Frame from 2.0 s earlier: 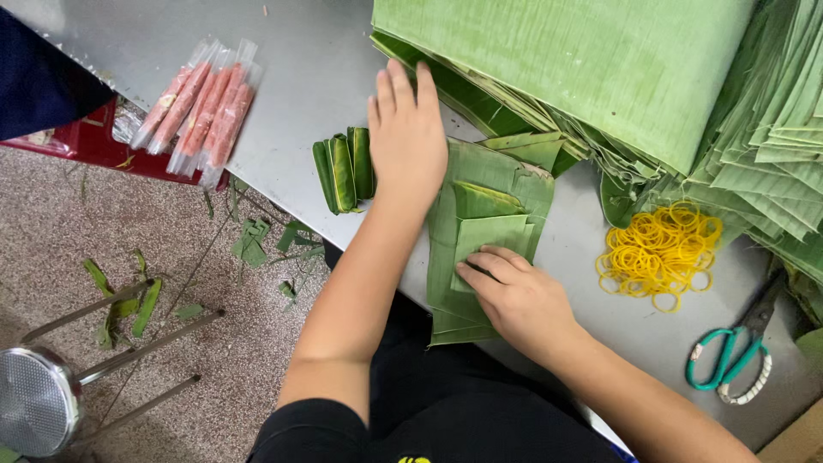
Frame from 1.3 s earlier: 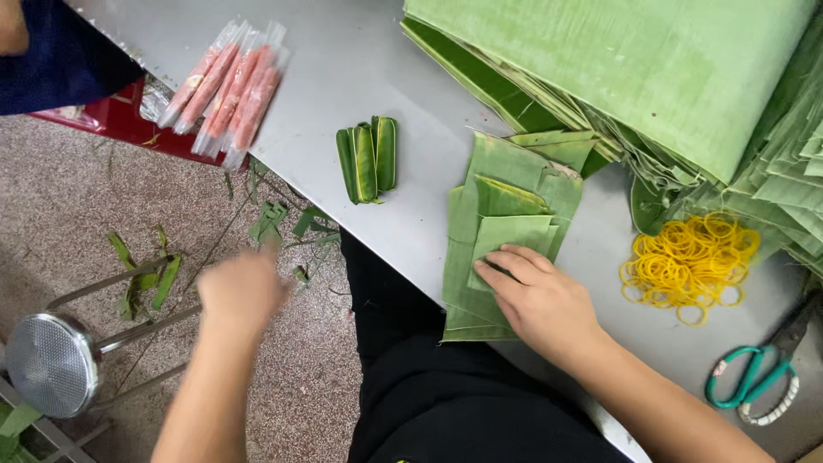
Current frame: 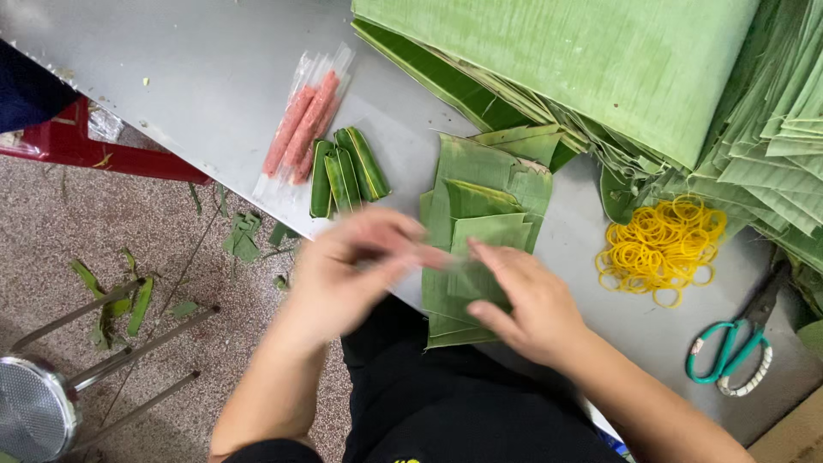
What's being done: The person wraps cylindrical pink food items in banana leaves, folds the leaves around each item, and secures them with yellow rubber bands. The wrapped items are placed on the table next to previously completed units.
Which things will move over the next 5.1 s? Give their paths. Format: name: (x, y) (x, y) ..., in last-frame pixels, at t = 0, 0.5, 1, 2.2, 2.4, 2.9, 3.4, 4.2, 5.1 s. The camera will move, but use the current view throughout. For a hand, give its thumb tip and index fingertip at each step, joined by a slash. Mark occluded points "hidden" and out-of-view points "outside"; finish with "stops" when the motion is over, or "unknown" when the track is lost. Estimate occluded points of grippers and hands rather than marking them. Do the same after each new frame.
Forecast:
pink stick in plastic sleeve: (409, 248) (475, 278) (485, 275) hidden hidden hidden hidden hidden hidden
small pale banana leaf piece: (489, 244) (489, 244) (493, 249) (494, 238) (485, 237) (490, 273) hidden hidden hidden
yellow-edged banana leaf piece: (482, 201) (482, 201) (482, 201) (482, 201) (482, 201) (473, 253) (500, 253) hidden hidden
banana leaf wrapper: (489, 167) (489, 167) (489, 167) (489, 167) (489, 167) (489, 167) (489, 167) (511, 234) (496, 315)
left hand: (410, 258)/(407, 245) (441, 272)/(470, 272) (469, 285)/(458, 266) (482, 251)/(493, 226) (475, 326)/(483, 311) (477, 300)/(485, 288) (490, 276)/(490, 264) (482, 267)/(486, 246) (494, 310)/(490, 256)
right hand: (471, 307)/(474, 244) (526, 277)/(527, 294) (500, 290)/(510, 274) (525, 264)/(508, 225) (510, 265)/(501, 227) (502, 334)/(500, 274) (504, 299)/(503, 267) (502, 265)/(502, 236) (513, 283)/(515, 208)

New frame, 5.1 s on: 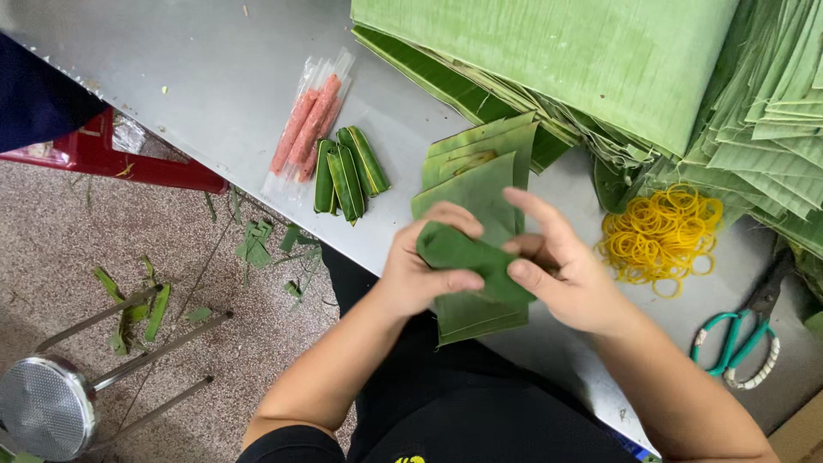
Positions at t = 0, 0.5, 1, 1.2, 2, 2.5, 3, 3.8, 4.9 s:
banana leaf wrapper: (471, 262) (457, 257) (510, 276) (502, 284) (509, 287) (512, 289) (532, 299) (513, 284) (475, 254)
yellow rubber band: hidden hidden hidden hidden hidden hidden hidden (537, 261) (463, 258)
left hand: (485, 288)/(481, 236) (482, 268)/(484, 233) (487, 337)/(490, 215) (493, 342)/(485, 224) (478, 285)/(522, 299) (494, 329)/(522, 253) (526, 338)/(534, 256) (498, 343)/(510, 228) (469, 296)/(479, 218)
right hand: (506, 265)/(507, 194) (496, 309)/(482, 266) (517, 329)/(518, 235) (511, 332)/(495, 262) (487, 301)/(487, 277) (528, 262)/(512, 254) (569, 250)/(533, 260) (554, 274)/(551, 254) (482, 315)/(491, 300)

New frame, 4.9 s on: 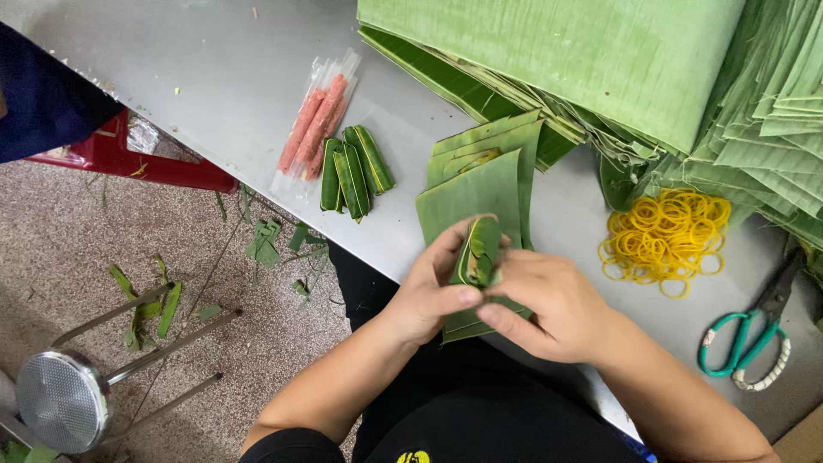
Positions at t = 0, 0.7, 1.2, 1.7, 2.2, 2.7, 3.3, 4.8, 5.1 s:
banana leaf wrapper: (477, 253) (477, 265) (490, 291) (353, 195) (331, 166) stops
yellow rubber band: (465, 257) (515, 275) (518, 293) hidden hidden hidden hidden hidden hidden
large banana leaf sheet: (568, 55) (568, 55) (568, 55) (568, 55) (631, 43) (531, 103) (606, 62) (509, 188) (416, 170)
yellow-edged banana leaf piece: hidden hidden hidden hidden hidden hidden (322, 146) (385, 155) (406, 163)
left hand: (470, 295)/(482, 218) (499, 315)/(454, 221) (484, 350)/(499, 239) (365, 248)/(356, 179) (373, 205)/(337, 156) (393, 195)/(418, 146) (293, 171)/(319, 161) (393, 217)/(435, 194) (439, 214)/(442, 190)
right hand: (484, 314)/(493, 299) (510, 290)/(477, 262) (525, 260)/(498, 251) (519, 138)/(524, 116) (732, 19)/(710, 13) (593, 199)/(578, 180) (639, 186)/(644, 219) (481, 289)/(482, 286) (511, 239)/(522, 220)

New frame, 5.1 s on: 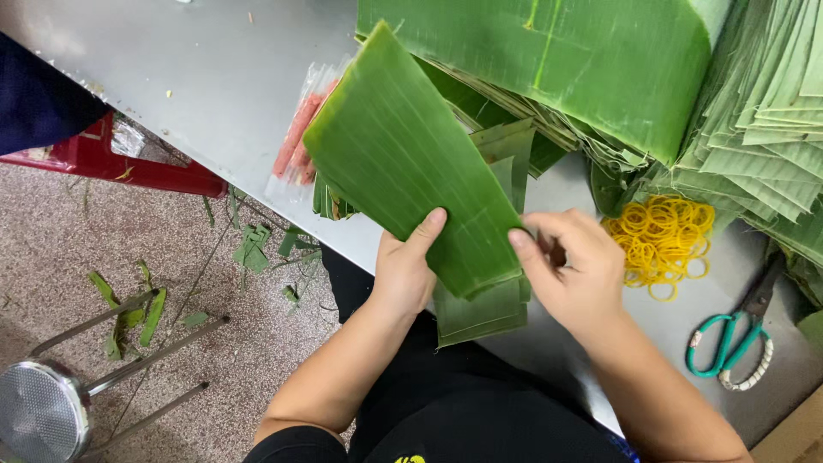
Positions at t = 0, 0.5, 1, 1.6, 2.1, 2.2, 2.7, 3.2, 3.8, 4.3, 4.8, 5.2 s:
large banana leaf sheet: (418, 167) (604, 70) (704, 22) outside stops
yellow-edged banana leaf piece: (405, 161) (392, 199) (41, 243) (382, 205) (290, 215) (126, 230) (426, 331) (464, 304) (489, 246) (481, 208) stops
left hand: (437, 212)/(440, 188) (402, 202)/(408, 186) outside (394, 228)/(402, 216) (226, 208)/(247, 188) (84, 233)/(87, 195) (417, 302)/(435, 271) (470, 278)/(475, 275) (406, 193)/(399, 170) (316, 77)/(312, 81) (312, 102)/(294, 73) (328, 108)/(317, 99)
right hand: (509, 236)/(520, 218) (675, 83)/(679, 72) (766, 61)/(777, 47) (463, 248)/(472, 222) (672, 158)/(649, 165) (774, 126)/(735, 141) (457, 288)/(444, 261) (475, 330)/(472, 283) (508, 280)/(493, 256) (465, 293)/(440, 270) (471, 294)/(446, 270) (457, 307)/(449, 272)

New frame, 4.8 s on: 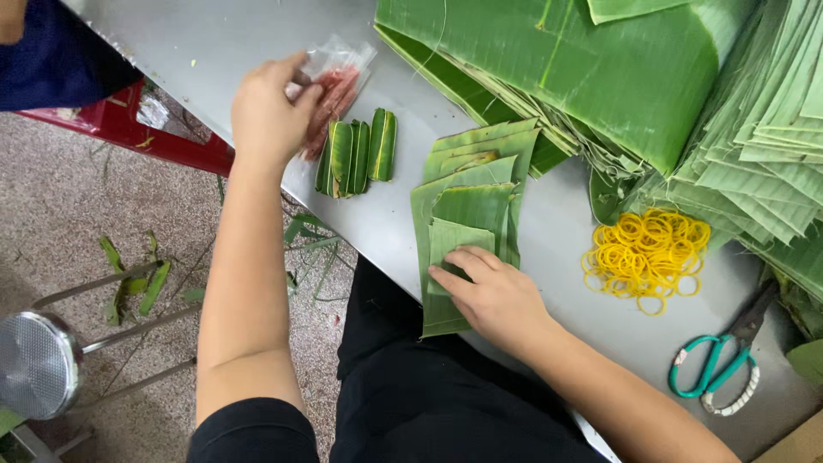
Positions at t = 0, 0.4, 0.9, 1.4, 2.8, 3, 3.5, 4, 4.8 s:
pink stick in plastic sleeve: (309, 93) (307, 89) (451, 257) (483, 267) (450, 287) (457, 286) (455, 270) hidden hidden
small pale banana leaf piece: (458, 247) (458, 247) (458, 247) (458, 247) (458, 247) (458, 247) (446, 246) (451, 246) (437, 241)
left hand: (320, 90)/(306, 60) (333, 96)/(323, 86) (444, 254)/(448, 246) (333, 268)/(308, 234) (423, 283)/(432, 274) (415, 275)/(434, 280) (436, 274)/(429, 265) (453, 270)/(454, 258) (461, 334)/(466, 317)
right hand: (455, 294)/(433, 268) (440, 306)/(436, 271) (473, 285)/(459, 263) (503, 279)/(478, 286) (478, 304)/(463, 291) (491, 294)/(492, 304) (470, 282)/(481, 270) (489, 274)/(484, 259) (488, 269)/(473, 241)

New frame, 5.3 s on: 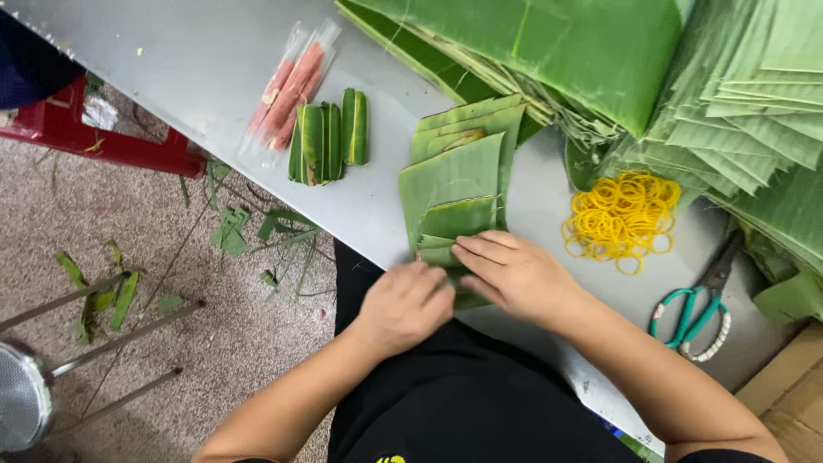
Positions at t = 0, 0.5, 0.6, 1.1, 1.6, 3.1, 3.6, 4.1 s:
banana leaf wrapper: (450, 180) (450, 180) (450, 180) (450, 180) (452, 200) (450, 287) (471, 283) (489, 280)
left hand: (448, 303)/(448, 286) (453, 290)/(455, 274) (450, 282)/(451, 263) (441, 258)/(448, 242) (445, 218)/(445, 188) (455, 290)/(462, 245) (454, 290)/(480, 276) (464, 313)/(492, 254)
right hand: (471, 286)/(460, 252) (469, 282)/(465, 259) (466, 282)/(465, 255) (463, 252)/(459, 223) (464, 221)/(460, 190) (449, 308)/(445, 263) (447, 307)/(441, 278) (501, 269)/(484, 261)

